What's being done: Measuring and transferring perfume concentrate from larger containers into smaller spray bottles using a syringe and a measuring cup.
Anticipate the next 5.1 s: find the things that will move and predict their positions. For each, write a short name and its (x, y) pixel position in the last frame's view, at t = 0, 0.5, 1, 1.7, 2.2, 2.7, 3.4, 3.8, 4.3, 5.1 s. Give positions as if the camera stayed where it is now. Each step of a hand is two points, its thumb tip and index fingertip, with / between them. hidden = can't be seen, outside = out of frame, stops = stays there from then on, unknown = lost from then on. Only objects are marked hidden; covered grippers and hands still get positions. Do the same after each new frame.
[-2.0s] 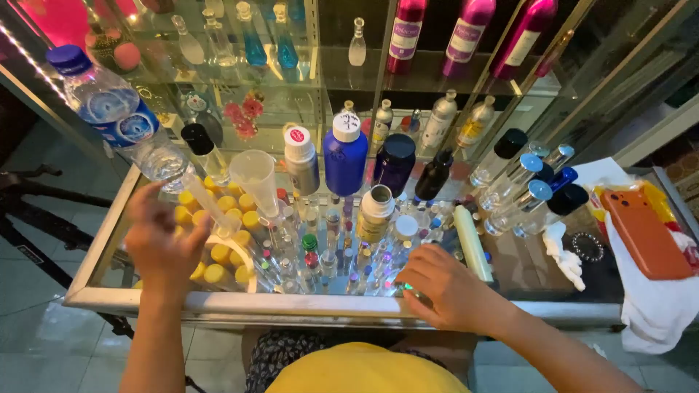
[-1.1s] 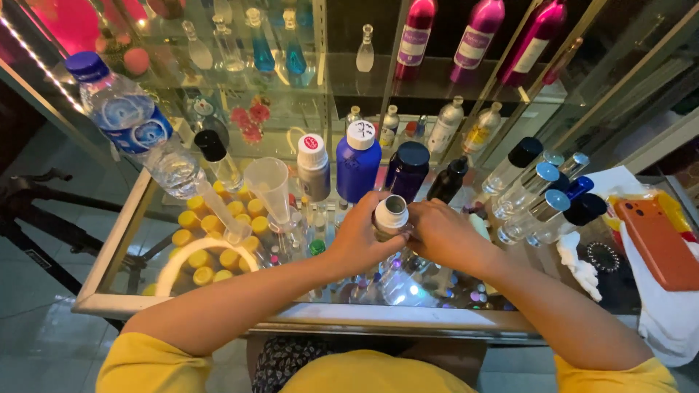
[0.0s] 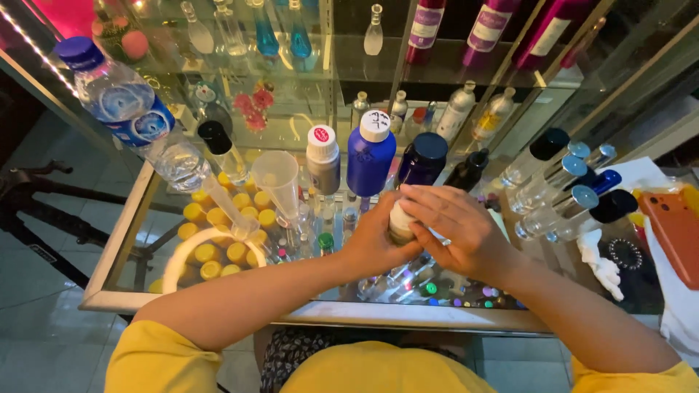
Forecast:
plain white screw cap: hidden hidden hidden hidden hidden (458, 196) (412, 210) (409, 213) (412, 209) (410, 216)
left hand: (423, 236)/(416, 201) (428, 236)/(418, 199) (426, 237)/(416, 204) (423, 239)/(413, 205) (414, 244)/(413, 210) (413, 243)/(413, 208) (419, 245)/(416, 210) (415, 245)/(414, 214) (421, 250)/(411, 222) (421, 250)/(418, 214)
right hand: (408, 223)/(398, 205) (409, 219)/(400, 204) (408, 219)/(401, 204) (404, 234)/(397, 207) (438, 223)/(434, 214) (458, 211)/(446, 190) (424, 227)/(396, 199) (418, 220)/(394, 207) (409, 214)/(411, 188) (425, 226)/(406, 210)

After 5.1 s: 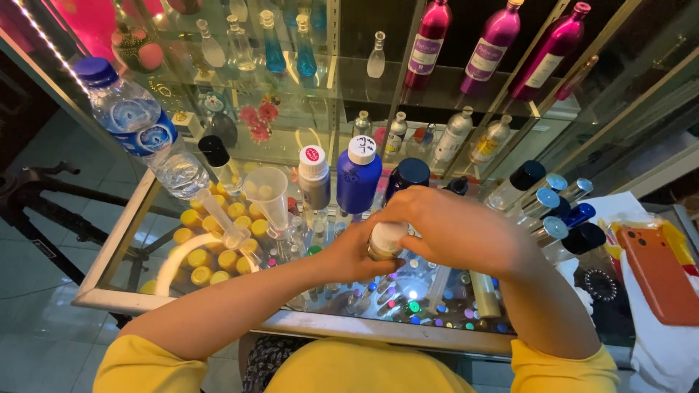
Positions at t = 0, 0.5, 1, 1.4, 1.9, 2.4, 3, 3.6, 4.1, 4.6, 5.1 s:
aluminium bottle with yellow label: (382, 247) (381, 243) (379, 246) (388, 253) (324, 129) (273, 165) (274, 182) (277, 176) stops
plain white screw cap: (388, 235) (386, 231) (381, 232) (398, 244) (366, 97) (271, 133) (270, 154) stops
silver aluminium bottle: (315, 187) (315, 187) (315, 187) (315, 187) (315, 187) (315, 187) (315, 187) (315, 187) (342, 231) (391, 249) (394, 246)
white cap with red sticker: (312, 157) (312, 157) (312, 157) (312, 157) (312, 157) (312, 157) (312, 157) (314, 157) (347, 206) (406, 229) (405, 228)
left hand: (400, 267)/(400, 232) (402, 266)/(392, 240) (406, 265)/(385, 240) (409, 282)/(396, 222) (403, 300)/(411, 242) (401, 301)/(412, 249) (401, 296)/(412, 247) (400, 296)/(415, 253) (400, 308)/(408, 301) (399, 263)/(390, 209) (403, 268)/(405, 222)
right hand: (401, 245)/(385, 228) (391, 243)/(400, 228) (382, 238)/(399, 228) (400, 258)/(400, 237) (367, 136)/(353, 78) (267, 156)/(270, 129) (269, 173)/(267, 151) (308, 173)/(322, 160) (349, 224)/(355, 202) (412, 245)/(413, 222) (395, 239)/(413, 230)

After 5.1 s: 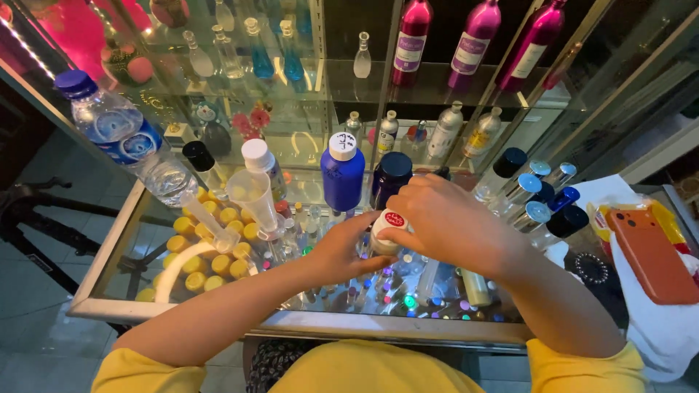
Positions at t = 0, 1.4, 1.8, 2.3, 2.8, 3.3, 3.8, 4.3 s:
right hand: (382, 233)/(400, 223) (391, 235)/(387, 206) (388, 242)/(373, 210) (399, 235)/(379, 215) (399, 235)/(384, 212) (395, 237)/(378, 210) (398, 239)/(385, 216) (394, 240)/(385, 215)

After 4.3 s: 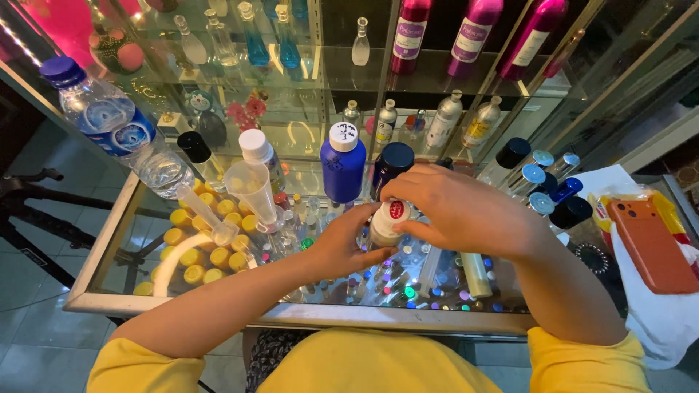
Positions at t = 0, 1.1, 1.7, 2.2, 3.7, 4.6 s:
silver aluminium bottle: (384, 233) (372, 228) (371, 226) (371, 233) stops
white cap with red sticker: (394, 212) (409, 213) hidden hidden hidden hidden
left hand: (394, 252)/(392, 207) (382, 247)/(378, 206) (382, 245)/(377, 207) (385, 250)/(386, 210) (389, 257)/(376, 232) (391, 255)/(383, 209)
right hand: (397, 231)/(387, 206) (411, 230)/(402, 201) (398, 234)/(390, 209) (377, 212)/(379, 196) (372, 230)/(361, 204) (371, 225)/(378, 212)

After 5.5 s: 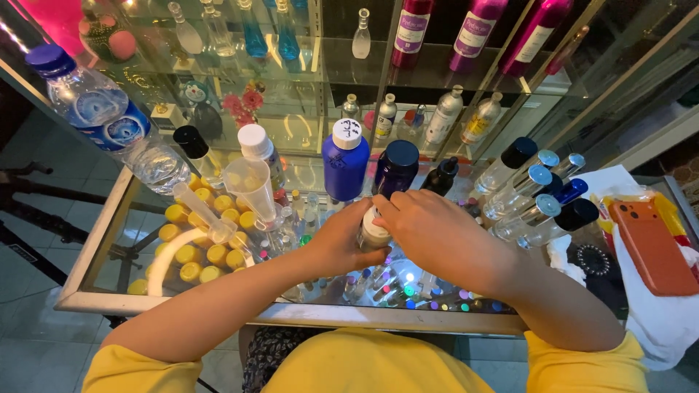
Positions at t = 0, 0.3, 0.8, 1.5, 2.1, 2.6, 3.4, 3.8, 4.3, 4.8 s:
silver aluminium bottle: (374, 233) (373, 235) (373, 235) (374, 234) (365, 218) (363, 218) (376, 226) (379, 226) (379, 227) (385, 228)
translucent inner bottle plug: (378, 214) (378, 215) (379, 216) (386, 207) hidden hidden (426, 227) (426, 227) (426, 227) hidden
clear plastic syringe: (431, 275) (431, 275) (431, 275) (431, 275) hidden hidden hidden (430, 298) (497, 220) (414, 170)
left hand: (389, 253)/(381, 222) (390, 256)/(382, 223) (387, 256)/(386, 219) (389, 257)/(389, 213) (376, 238)/(373, 194) (372, 237)/(371, 195) (383, 247)/(386, 206) (388, 247)/(389, 206) (395, 250)/(388, 205) (396, 249)/(388, 203)
right hand: (380, 225)/(385, 216) (382, 230)/(378, 206) (390, 228)/(387, 226) (389, 222)/(381, 208) (393, 232)/(399, 218) (381, 229)/(399, 222) (454, 282)/(433, 274) (440, 298)/(417, 289) (511, 240)/(505, 199) (429, 162)/(403, 137)

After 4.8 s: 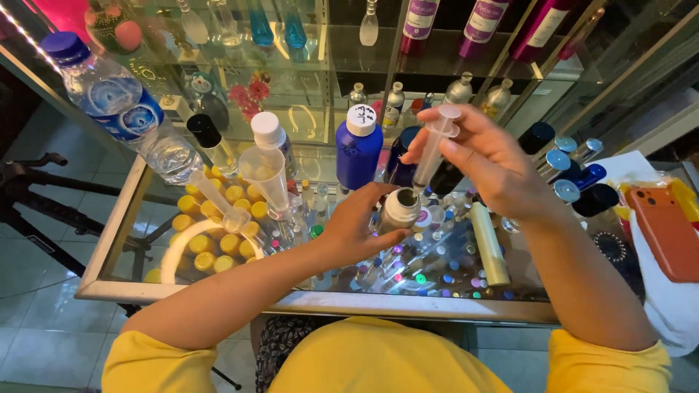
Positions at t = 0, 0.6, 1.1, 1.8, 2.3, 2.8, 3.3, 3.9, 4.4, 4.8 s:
clear plastic syringe: (434, 151) (434, 151) (430, 156) (428, 160) (432, 157) (437, 153) (448, 148) (470, 140) (472, 140) (487, 139)
left hand: (409, 235)/(400, 190) (406, 229)/(399, 186) (406, 230)/(400, 189) (405, 229)/(401, 189) (407, 231)/(402, 186) (407, 229)/(398, 184) (412, 246)/(400, 202) (230, 193)/(142, 158) (225, 191)/(186, 158) (208, 196)/(206, 176)
right hand: (447, 144)/(419, 119) (455, 126)/(429, 125) (450, 133)/(425, 135) (447, 136)/(414, 125) (455, 133)/(418, 150) (461, 132)/(424, 157) (474, 133)/(431, 164) (504, 119)/(451, 161) (506, 120)/(452, 162) (519, 116)/(459, 157)

